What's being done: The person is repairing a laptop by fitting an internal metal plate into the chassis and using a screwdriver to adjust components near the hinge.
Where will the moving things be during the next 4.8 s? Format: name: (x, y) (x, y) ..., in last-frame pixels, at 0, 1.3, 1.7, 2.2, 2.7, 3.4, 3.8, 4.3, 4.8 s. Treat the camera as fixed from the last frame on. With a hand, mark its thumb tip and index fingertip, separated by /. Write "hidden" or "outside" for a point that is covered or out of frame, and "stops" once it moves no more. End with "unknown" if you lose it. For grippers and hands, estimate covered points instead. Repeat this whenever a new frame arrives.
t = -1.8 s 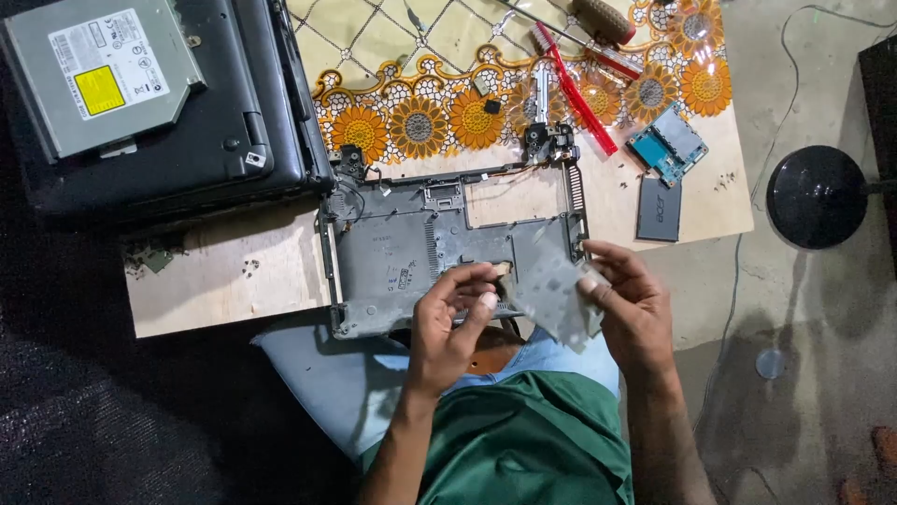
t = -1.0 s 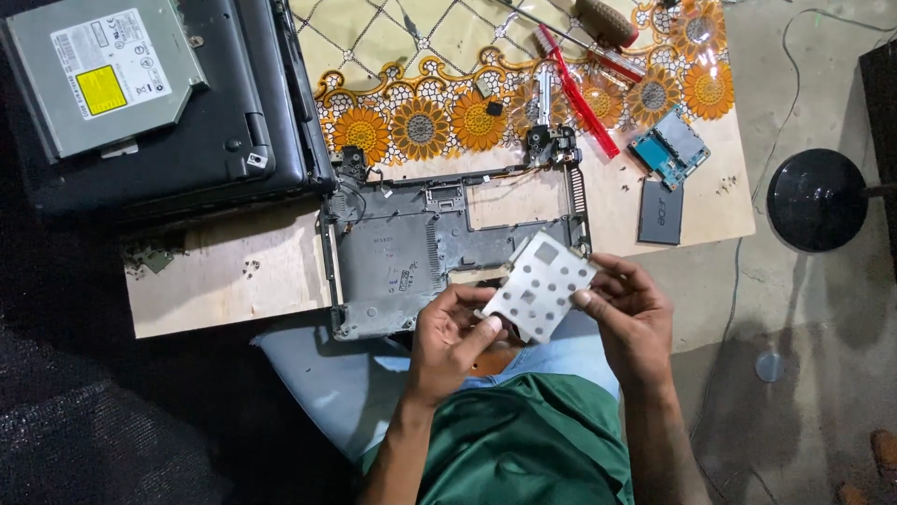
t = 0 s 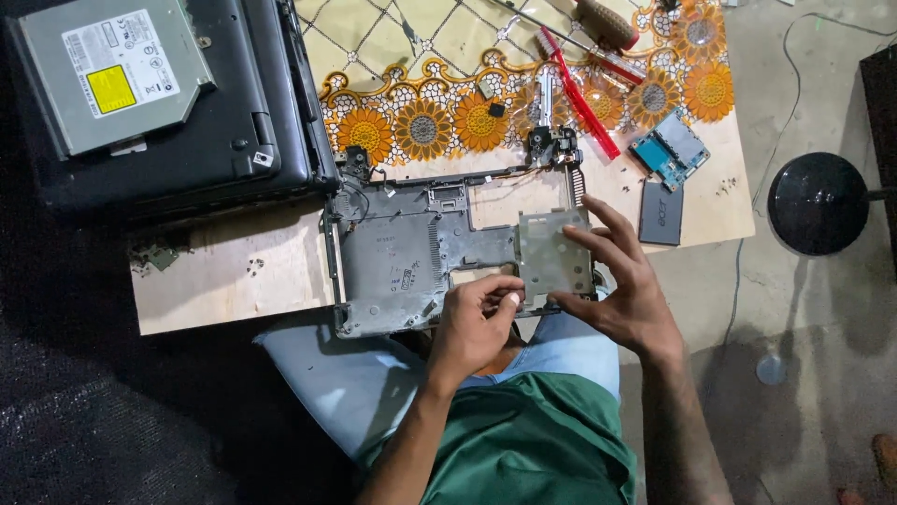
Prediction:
perforated metal plate: (555, 255) (555, 247) (655, 210) (627, 234) (623, 242) (567, 290) (538, 291) (538, 289) (549, 292)
gray laptop bottom chassis: (455, 244) (455, 244) (455, 244) (455, 244) (458, 251) (442, 291) stops
left hand: (509, 294)/(524, 282) (512, 292)/(524, 270) (487, 286)/(494, 263) (522, 352)/(531, 355) (474, 320)/(485, 306) (469, 360)/(478, 346) (496, 355)/(501, 339) (502, 342)/(505, 330) (514, 377)/(523, 386)
right hand: (552, 295)/(561, 230) (548, 282)/(577, 222) (626, 267)/(679, 210) (623, 294)/(652, 232) (623, 303)/(646, 240) (566, 336)/(596, 272) (539, 330)/(560, 274) (538, 323)/(558, 268) (540, 333)/(586, 273)

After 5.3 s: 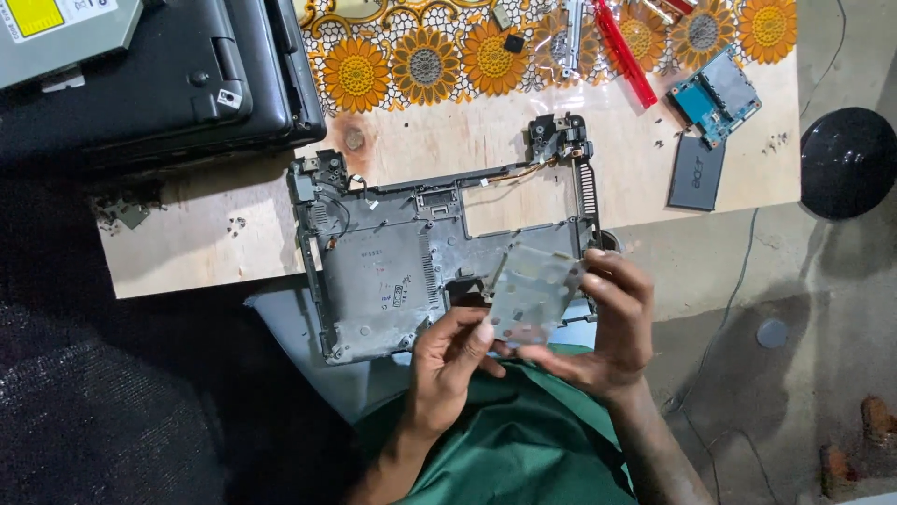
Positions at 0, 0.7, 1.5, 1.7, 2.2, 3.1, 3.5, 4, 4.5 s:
perforated metal plate: (533, 293) (517, 295) (572, 251) (549, 260) (545, 261) (551, 262) (551, 264) (551, 266) (560, 269)
left hand: (488, 332)/(495, 321) (490, 347)/(487, 303) (503, 318)/(498, 274) (525, 340)/(513, 270) (517, 326)/(519, 258) (522, 330)/(527, 268) (529, 331)/(523, 269) (532, 327)/(527, 270) (533, 330)/(530, 276)
right hand: (525, 352)/(588, 277) (556, 319)/(589, 260) (606, 267)/(620, 237) (584, 273)/(589, 251) (572, 274)/(577, 250) (572, 277)/(571, 254) (612, 261)/(603, 237) (602, 221)/(572, 195) (587, 231)/(578, 210)

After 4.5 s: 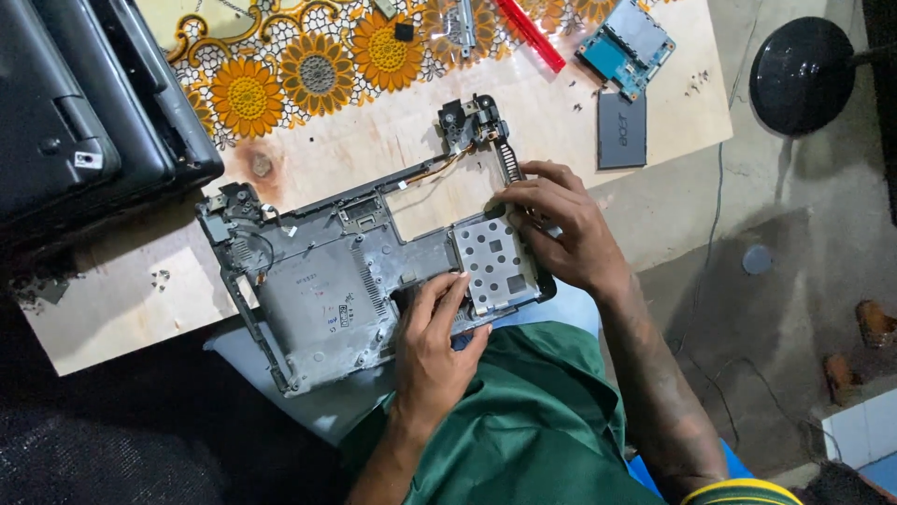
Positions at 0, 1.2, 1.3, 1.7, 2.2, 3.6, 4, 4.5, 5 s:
perforated metal plate: (495, 261) (494, 264) (492, 263) (490, 269) (489, 271) (472, 245) (471, 241) (471, 238) (473, 233)
gray laptop bottom chassis: (383, 271) (382, 272) (382, 271) (379, 271) (382, 273) (361, 265) (361, 258) (359, 252) (358, 249)
left hand: (485, 325)/(467, 274) (485, 326)/(464, 278) (485, 326)/(464, 279) (483, 330)/(464, 283) (480, 333)/(463, 288) (463, 315)/(452, 277) (463, 310)/(455, 276) (462, 306)/(453, 266) (460, 305)/(452, 260)
right hand: (512, 218)/(499, 198) (508, 244)/(511, 210) (506, 247)/(510, 210) (492, 258)/(494, 206) (485, 254)/(476, 225) (468, 234)/(454, 198) (470, 225)/(457, 194) (476, 225)/(463, 197) (482, 240)/(472, 190)

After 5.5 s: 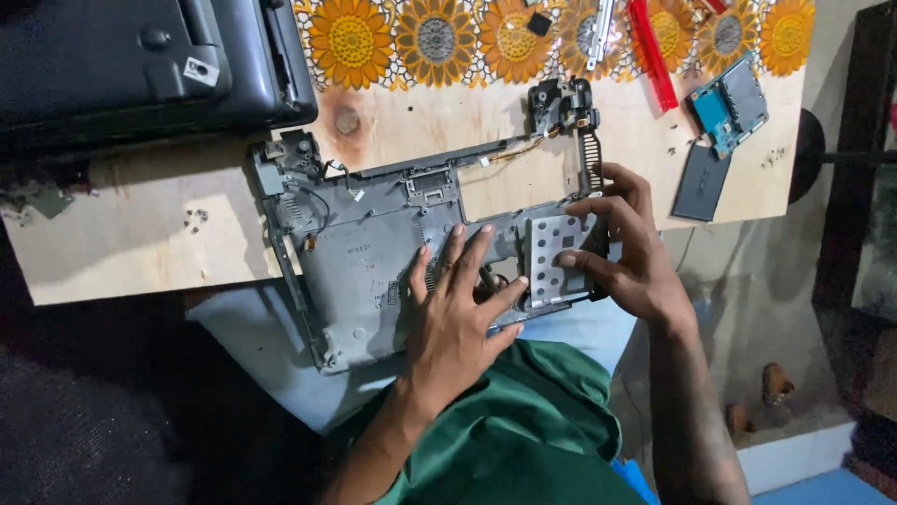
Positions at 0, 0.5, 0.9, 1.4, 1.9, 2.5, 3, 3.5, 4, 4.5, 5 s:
perforated metal plate: (562, 258) (575, 271) (574, 270) (573, 268) (572, 271) (576, 271) (573, 270) (572, 266) (585, 268) stops
right hand: (559, 257)/(570, 210) (578, 268)/(588, 238) (577, 265)/(579, 236) (577, 260)/(584, 225) (576, 258)/(582, 232) (582, 243)/(577, 228) (577, 237)/(570, 227) (573, 232)/(571, 222) (617, 223)/(607, 217) (578, 228)/(572, 221) (590, 217)/(578, 218)

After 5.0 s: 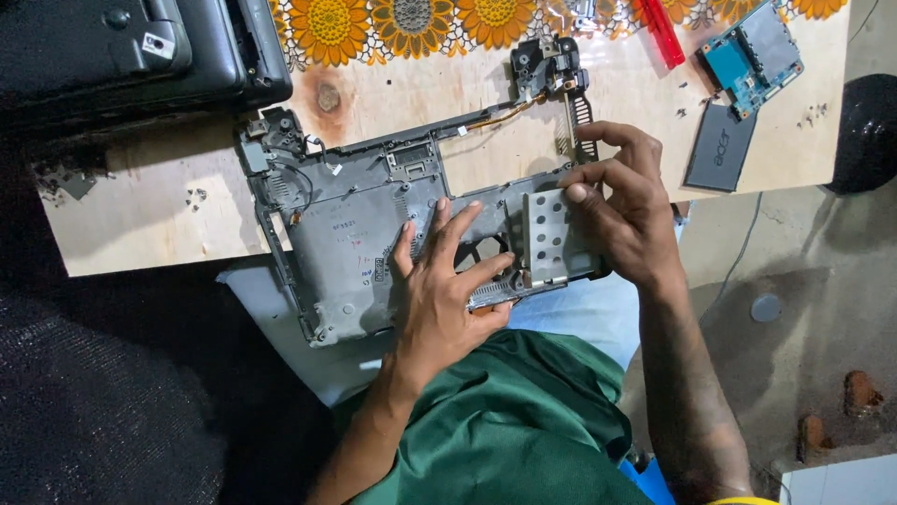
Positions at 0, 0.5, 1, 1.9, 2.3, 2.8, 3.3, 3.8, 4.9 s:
right hand: (571, 182)/(560, 185) (557, 185)/(552, 189) (547, 190)/(545, 179) (545, 266)/(548, 188) (543, 263)/(538, 194) (543, 258)/(536, 186) (547, 257)/(536, 190) (567, 225)/(542, 192) (557, 238)/(539, 195)

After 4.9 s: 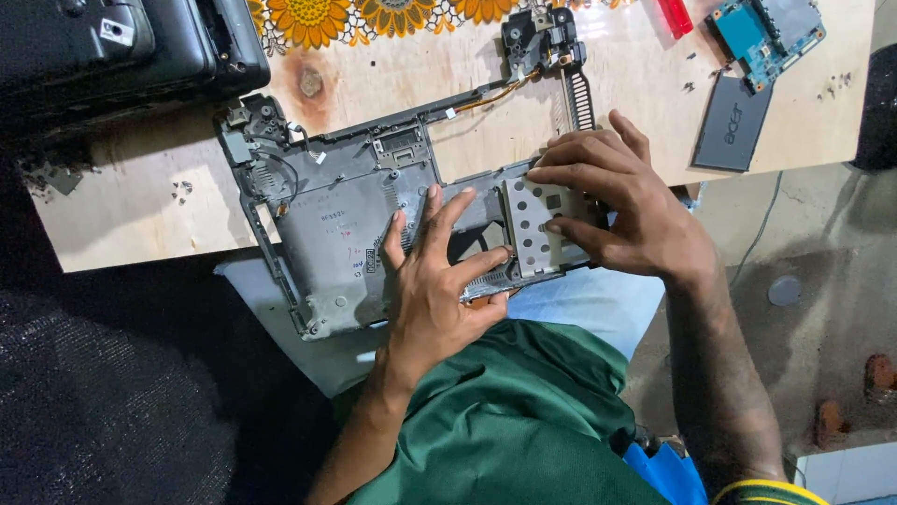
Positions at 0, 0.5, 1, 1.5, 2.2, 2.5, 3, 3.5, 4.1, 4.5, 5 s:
left hand: (501, 295)/(509, 256) (502, 293)/(511, 255) (501, 294)/(510, 256) (503, 292)/(509, 263) (499, 295)/(508, 266) (504, 295)/(513, 261) (503, 296)/(511, 261) (503, 293)/(512, 260) (502, 296)/(511, 259) (502, 296)/(511, 257) (518, 289)/(511, 243)
right hand: (552, 225)/(532, 181) (552, 208)/(533, 177) (554, 199)/(531, 180) (548, 184)/(534, 180) (556, 175)/(536, 176) (557, 178)/(537, 179) (557, 177)/(536, 180) (564, 186)/(538, 183) (559, 182)/(540, 183) (561, 182)/(547, 182) (589, 197)/(554, 176)

